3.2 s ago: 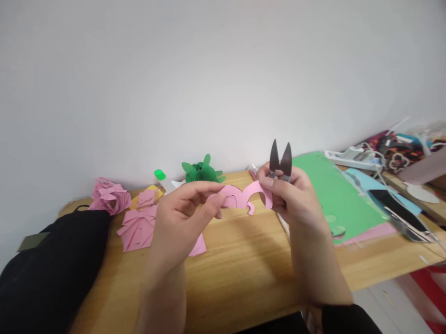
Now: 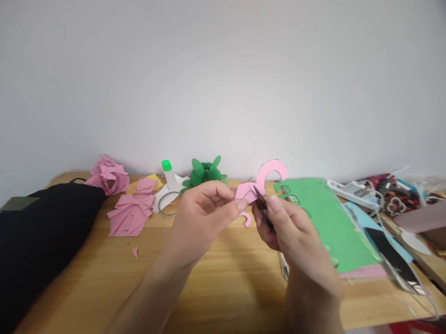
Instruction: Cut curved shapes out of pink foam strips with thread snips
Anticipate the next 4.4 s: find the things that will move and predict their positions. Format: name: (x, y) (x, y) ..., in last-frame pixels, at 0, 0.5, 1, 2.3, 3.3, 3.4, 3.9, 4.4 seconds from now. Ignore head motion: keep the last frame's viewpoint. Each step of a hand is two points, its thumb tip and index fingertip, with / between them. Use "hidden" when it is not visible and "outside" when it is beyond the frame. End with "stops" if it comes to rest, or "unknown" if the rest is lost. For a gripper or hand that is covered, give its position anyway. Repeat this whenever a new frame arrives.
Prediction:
thread snips: (263, 208) (263, 209) (263, 210) (262, 213) (262, 212) (262, 211) (284, 211) (294, 207)
curved pink foam piece: (259, 184) (260, 186) (262, 189) (261, 192) (260, 194) (259, 194) (243, 185) (251, 195)
left hand: (249, 199)/(244, 211) (249, 198)/(242, 208) (251, 199)/(245, 207) (246, 197)/(242, 206) (251, 201)/(254, 209) (247, 196)/(249, 199) (235, 189)/(234, 193) (246, 197)/(245, 211)
right hand: (265, 196)/(262, 228) (265, 196)/(263, 230) (265, 197)/(267, 232) (266, 199)/(266, 236) (266, 199)/(265, 235) (263, 198)/(263, 234) (294, 201)/(267, 222) (260, 206)/(266, 215)

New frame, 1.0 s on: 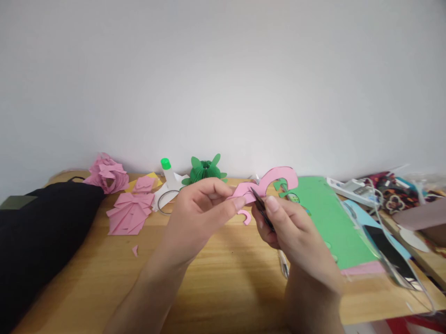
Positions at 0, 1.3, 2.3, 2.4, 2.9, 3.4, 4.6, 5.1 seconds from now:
thread snips: (262, 208) (261, 211) (261, 209) (260, 209) (283, 209) (292, 205) (263, 217) (263, 211)
curved pink foam piece: (261, 186) (260, 190) (259, 192) (258, 191) (242, 183) (250, 193) (240, 182) (245, 186)
left hand: (249, 197)/(243, 205) (244, 195)/(241, 204) (249, 198)/(253, 206) (246, 194)/(248, 196) (233, 187)/(233, 191) (245, 195)/(243, 209) (231, 183)/(234, 195) (238, 189)/(245, 197)
right hand: (263, 195)/(265, 230) (264, 197)/(265, 233) (264, 197)/(263, 233) (262, 196)/(261, 232) (293, 198)/(266, 219) (259, 204)/(265, 213) (269, 208)/(252, 234) (267, 201)/(260, 235)

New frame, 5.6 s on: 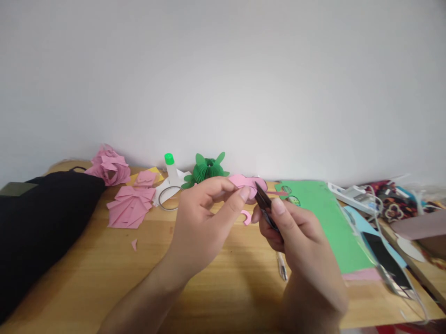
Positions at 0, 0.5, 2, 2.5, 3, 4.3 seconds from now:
left hand: (245, 188)/(251, 203) (247, 189)/(252, 205) (246, 187)/(251, 200) (250, 193)/(256, 204) (248, 192)/(256, 204) (251, 196)/(253, 214)

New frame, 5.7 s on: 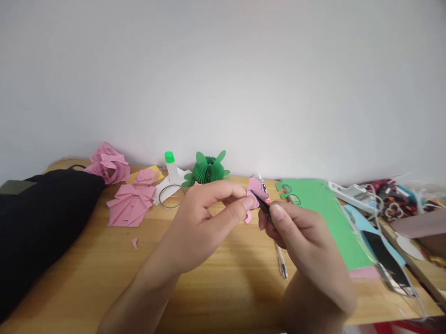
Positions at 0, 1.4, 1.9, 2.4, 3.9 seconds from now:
curved pink foam piece: (254, 195) (251, 203) (251, 206) (250, 213) (252, 221)
left hand: (251, 197)/(255, 218) (253, 202)/(258, 224) (251, 202)/(253, 225) (250, 205)/(257, 225) (240, 207)/(237, 225)

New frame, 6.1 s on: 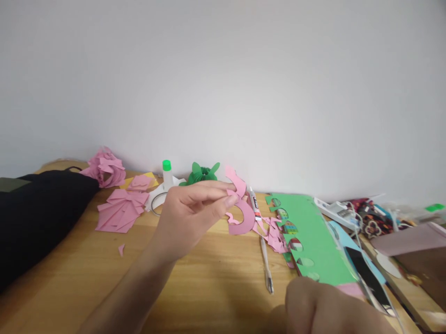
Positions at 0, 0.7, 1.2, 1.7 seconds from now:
thread snips: hidden hidden (285, 219) (312, 202)

